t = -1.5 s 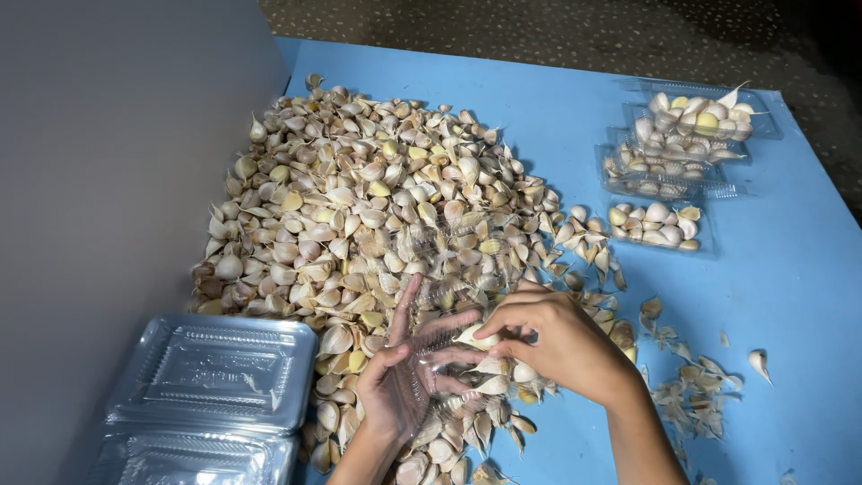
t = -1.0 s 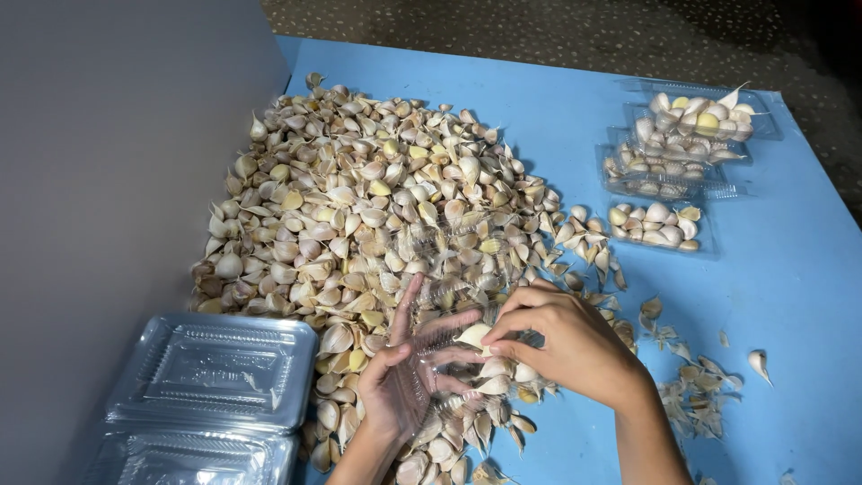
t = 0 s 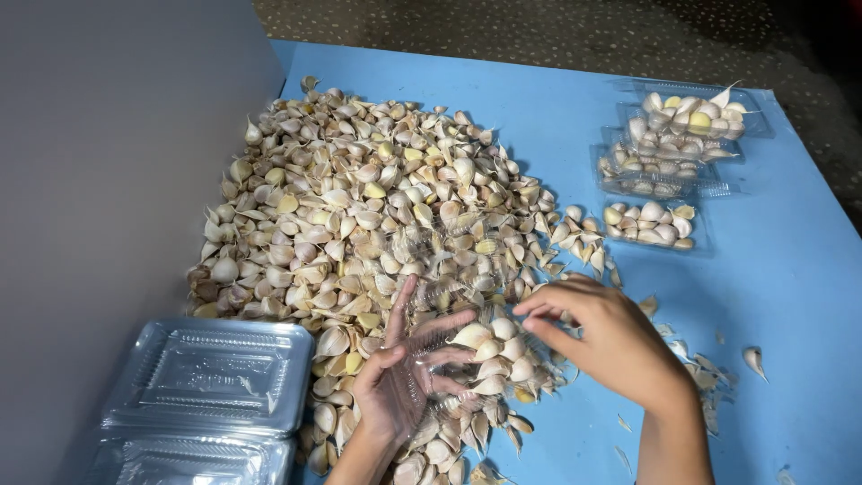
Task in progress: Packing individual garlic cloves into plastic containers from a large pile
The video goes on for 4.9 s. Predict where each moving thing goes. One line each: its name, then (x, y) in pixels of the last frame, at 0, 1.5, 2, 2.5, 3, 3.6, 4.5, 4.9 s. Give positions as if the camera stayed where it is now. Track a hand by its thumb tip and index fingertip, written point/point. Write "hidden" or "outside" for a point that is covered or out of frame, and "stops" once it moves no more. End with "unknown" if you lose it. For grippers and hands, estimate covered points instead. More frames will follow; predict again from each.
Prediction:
plump white garlic clove: hidden (555, 293) (492, 348) (464, 374) (461, 380) (466, 396) stops
right hand: (532, 326)/(520, 318) (539, 305)/(536, 309) (483, 363)/(472, 347) (454, 391)/(440, 362) (470, 390)/(443, 370) (473, 398)/(456, 393) (517, 340)/(497, 328) (569, 271)/(561, 261)

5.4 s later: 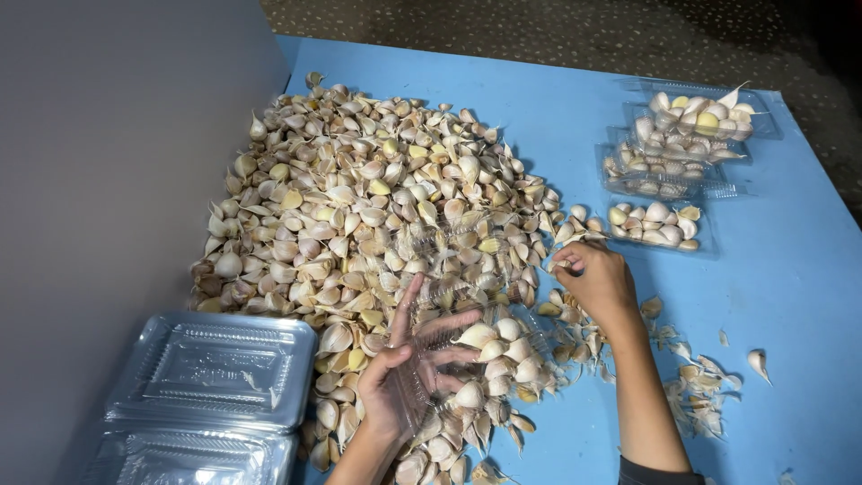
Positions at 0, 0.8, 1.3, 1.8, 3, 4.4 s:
slender white garlic clove: (560, 264) (476, 363) (467, 368) (471, 372) (473, 370) hidden
cream pointed garlic clove: hidden hidden hidden hidden (594, 283) (463, 362)
right hand: (557, 271)/(555, 263) (477, 373)/(464, 354) (480, 374)/(466, 365) (458, 393)/(450, 379) (606, 291)/(588, 285) (475, 372)/(463, 358)

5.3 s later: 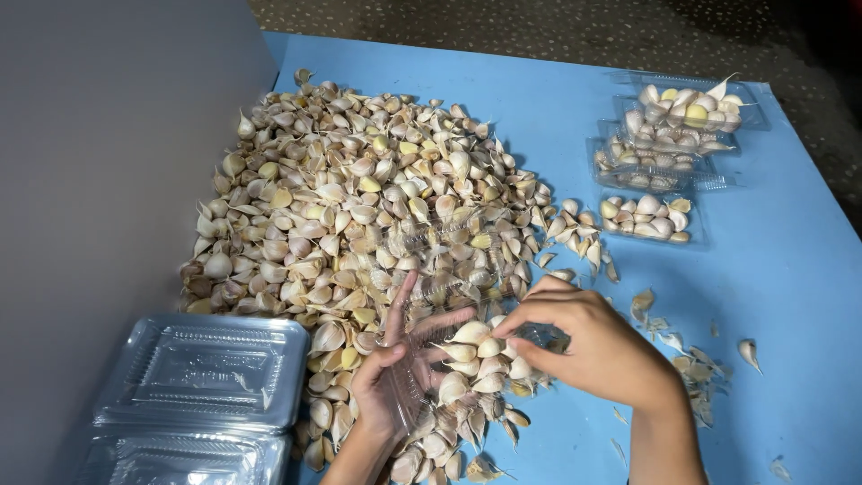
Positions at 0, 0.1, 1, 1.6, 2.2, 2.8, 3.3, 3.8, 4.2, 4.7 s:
white pointed garlic clove: hidden hidden hidden (605, 248) (604, 258) (529, 293) (441, 340) (445, 336) stops
right hand: (507, 342)/(496, 339) (535, 336)/(521, 332) (587, 265)/(578, 259) (608, 251)/(603, 246) (592, 263)/(597, 251) (529, 303)/(523, 287) (448, 351)/(434, 345) (455, 342)/(446, 340) (550, 239)/(539, 232) (563, 239)/(556, 214)

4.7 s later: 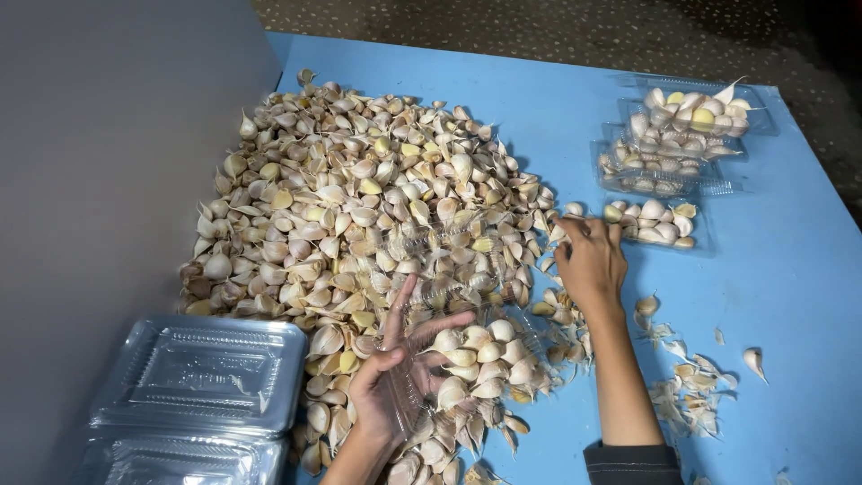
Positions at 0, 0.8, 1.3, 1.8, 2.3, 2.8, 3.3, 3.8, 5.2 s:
clear plastic clamshell container: (455, 331) (457, 332) (465, 334) stops
small pale garlic clove: (489, 352) (490, 353) (498, 355) hidden hidden hidden (502, 360) (506, 360) hidden
plump white garlic clove: (451, 392) (451, 392) (458, 395) (463, 398) (465, 406) (465, 406) (468, 401) stops
slender white garlic clove: (463, 372) (464, 372) (472, 374) (477, 379) (478, 379) (480, 379) (481, 379) (484, 377) hidden
cream pointed garlic clove: (461, 357) (462, 358) (469, 359) (471, 363) stops
large long-tipped garlic clove: (558, 234) (555, 243) (573, 247) (500, 357) (444, 387) (443, 390) (448, 386) stops
narrow cream garlic clove: hidden hidden hidden hidden hidden hidden hidden (570, 253) (492, 376)
right hand: (565, 245)/(559, 219) (556, 253)/(560, 239) (575, 260)/(584, 245) (511, 376)/(501, 351) (455, 393)/(434, 375) (450, 384)/(434, 375) (511, 337)/(499, 322) (576, 263)/(563, 244) (504, 380)/(492, 377)

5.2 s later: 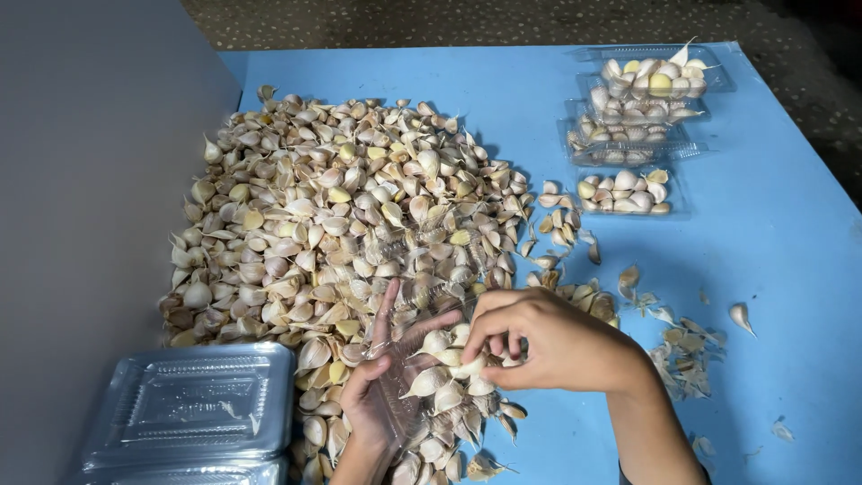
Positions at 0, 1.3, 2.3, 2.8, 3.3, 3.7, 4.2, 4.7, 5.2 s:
narrow cream garlic clove: (467, 368) (461, 389) stops
small white garlic clove: hidden hidden (555, 240) (557, 249) (557, 263) (510, 287) (407, 370) (412, 361) (408, 356)
right hand: (480, 370)/(468, 368) (462, 402)/(460, 389) (569, 235)/(547, 237) (559, 254)/(555, 245) (557, 268)/(553, 264) (513, 299)/(504, 283) (410, 372)/(403, 363) (419, 360)/(410, 355) (491, 307)/(475, 293)

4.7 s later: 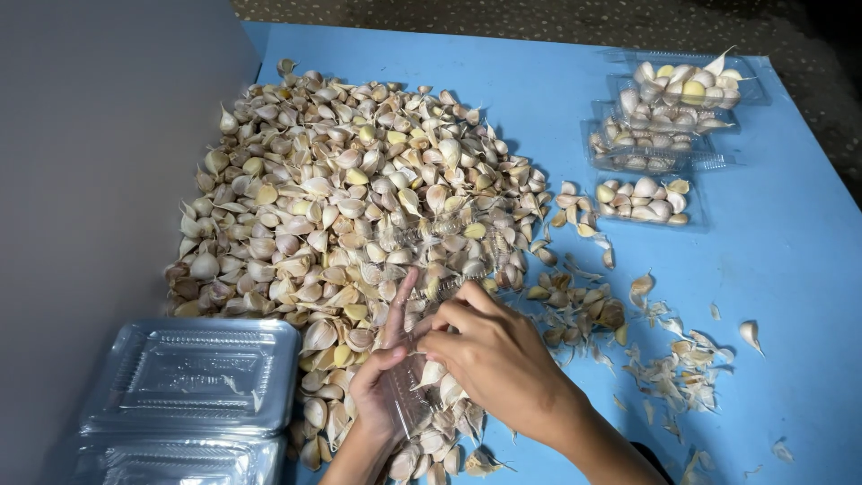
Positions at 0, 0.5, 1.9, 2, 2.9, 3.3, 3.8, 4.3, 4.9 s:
pale garlic clove: hidden hidden (532, 261) (535, 259) (468, 379) (450, 374) (438, 393) (421, 400) (423, 406)
right hand: (433, 350)/(425, 344) (514, 301)/(497, 287) (531, 270)/(524, 260) (535, 271)/(524, 258) (450, 385)/(419, 379) (438, 380)/(411, 369) (435, 408)/(422, 395) (433, 398)/(424, 402) (433, 401)/(418, 406)

